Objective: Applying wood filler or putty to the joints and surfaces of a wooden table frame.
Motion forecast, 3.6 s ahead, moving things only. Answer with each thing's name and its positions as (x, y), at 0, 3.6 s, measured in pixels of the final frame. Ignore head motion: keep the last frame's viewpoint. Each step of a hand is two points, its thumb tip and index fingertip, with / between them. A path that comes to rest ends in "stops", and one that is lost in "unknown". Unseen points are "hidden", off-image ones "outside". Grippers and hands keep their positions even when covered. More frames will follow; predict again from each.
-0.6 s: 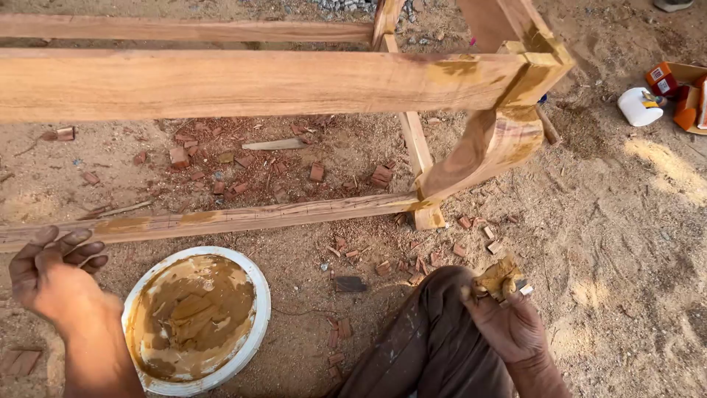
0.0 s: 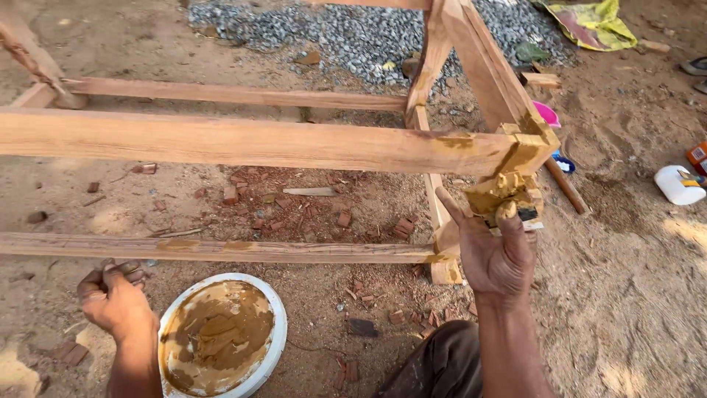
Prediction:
putty-covered flat scraper card: (503, 201) (490, 294)
left hand: (109, 264)/(107, 265) (110, 352)/(91, 348)
right hand: (500, 218)/(504, 175) (495, 298)/(490, 284)

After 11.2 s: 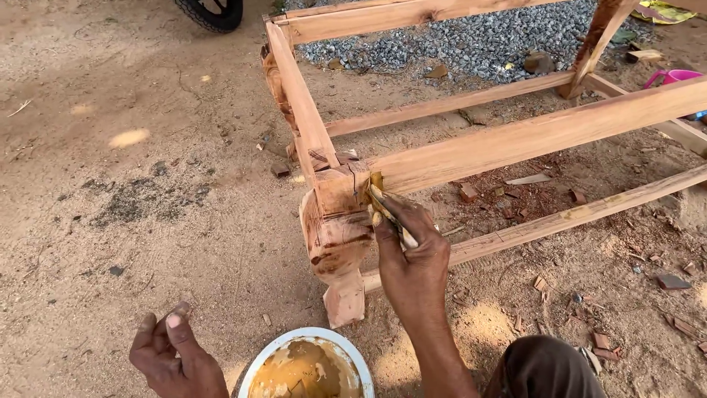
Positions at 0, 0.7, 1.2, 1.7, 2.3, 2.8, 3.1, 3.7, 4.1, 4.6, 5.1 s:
putty-covered flat scraper card: (390, 214) (396, 213) (429, 220) (398, 225) (418, 218) (403, 224) (454, 210) (394, 206) (436, 203) (427, 210) (391, 215)
left hand: (169, 317)/(151, 322) (179, 324)/(156, 332) (186, 321)/(164, 328) (183, 324)/(162, 331) (186, 321)/(166, 330) (189, 323)/(165, 331) (179, 332)/(154, 341) (182, 337)/(155, 350) (185, 338)/(156, 350) (184, 337)/(159, 346) (170, 343)/(148, 353)
right hand: (379, 225)/(377, 199) (390, 220)/(392, 200) (421, 225)/(421, 206) (392, 233)/(391, 213) (415, 227)/(415, 206) (401, 244)/(393, 221) (459, 223)/(487, 242) (394, 219)/(398, 190) (434, 223)/(432, 198) (425, 226)/(424, 205) (396, 237)/(393, 216)

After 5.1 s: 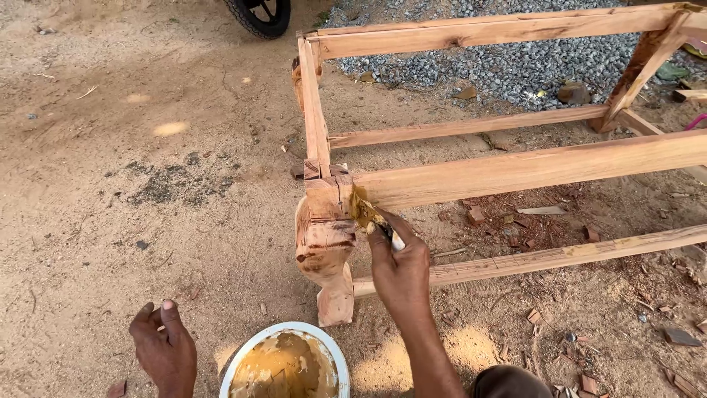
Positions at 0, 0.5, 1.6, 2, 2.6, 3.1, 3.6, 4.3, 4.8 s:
putty-covered flat scraper card: (374, 219) (394, 222) (400, 243) (408, 219) (376, 218) (370, 219) (361, 218) (398, 223) (384, 237)
left hand: (165, 304)/(147, 310) (167, 309)/(146, 317) (167, 316)/(146, 323) (165, 312)/(148, 320) (154, 308)/(142, 313) stops
right hand: (376, 239)/(377, 220) (388, 228)/(389, 214) (397, 246)/(392, 237) (403, 227)/(406, 206) (374, 232)/(373, 215) (366, 229)/(372, 210) (355, 231)/(363, 209) (390, 234)/(397, 217) (377, 247)/(375, 232)

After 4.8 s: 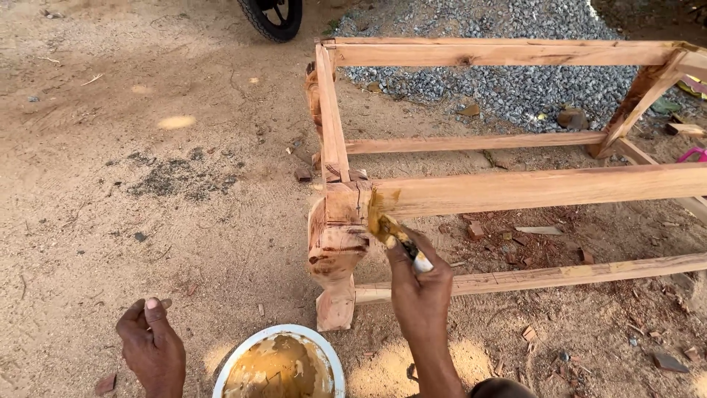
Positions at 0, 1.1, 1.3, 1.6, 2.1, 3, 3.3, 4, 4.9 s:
putty-covered flat scraper card: (399, 240) (379, 199) (384, 178) (377, 200) (365, 188) (405, 177) (417, 164) (364, 158) (447, 212)
left hand: (149, 299)/(140, 305) (153, 303)/(143, 304) (151, 304)/(142, 305) (150, 305)/(141, 308) (157, 306)/(145, 310) (157, 306)/(145, 311) (155, 309)/(143, 312) (163, 306)/(149, 313) (206, 292)/(192, 289)
right hand: (392, 250)/(389, 234) (402, 200)/(379, 189) (394, 188)/(383, 181) (406, 202)/(373, 197) (372, 194)/(351, 186) (410, 188)/(383, 182) (425, 173)/(397, 175) (370, 160)/(363, 163) (446, 219)/(448, 212)

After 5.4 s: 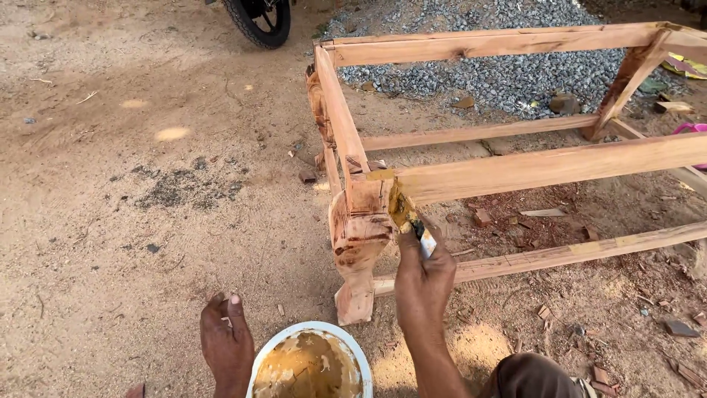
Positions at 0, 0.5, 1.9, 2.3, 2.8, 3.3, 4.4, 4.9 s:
putty-covered flat scraper card: (410, 218) (368, 200) (398, 231) (385, 229) (412, 267) (423, 269) (415, 228) (401, 218)
left hand: (235, 298)/(219, 298) (228, 294)/(216, 296) (231, 295)/(218, 294) (231, 294)/(217, 293) (231, 301)/(218, 300) (207, 306)/(190, 305) (218, 307)/(201, 310) (221, 306)/(206, 307)
right hand: (404, 236)/(400, 225) (355, 216)/(369, 194) (396, 244)/(394, 236) (383, 233)/(389, 240) (413, 274)/(433, 253) (427, 318)/(429, 260) (424, 233)/(431, 230) (404, 225)/(412, 209)

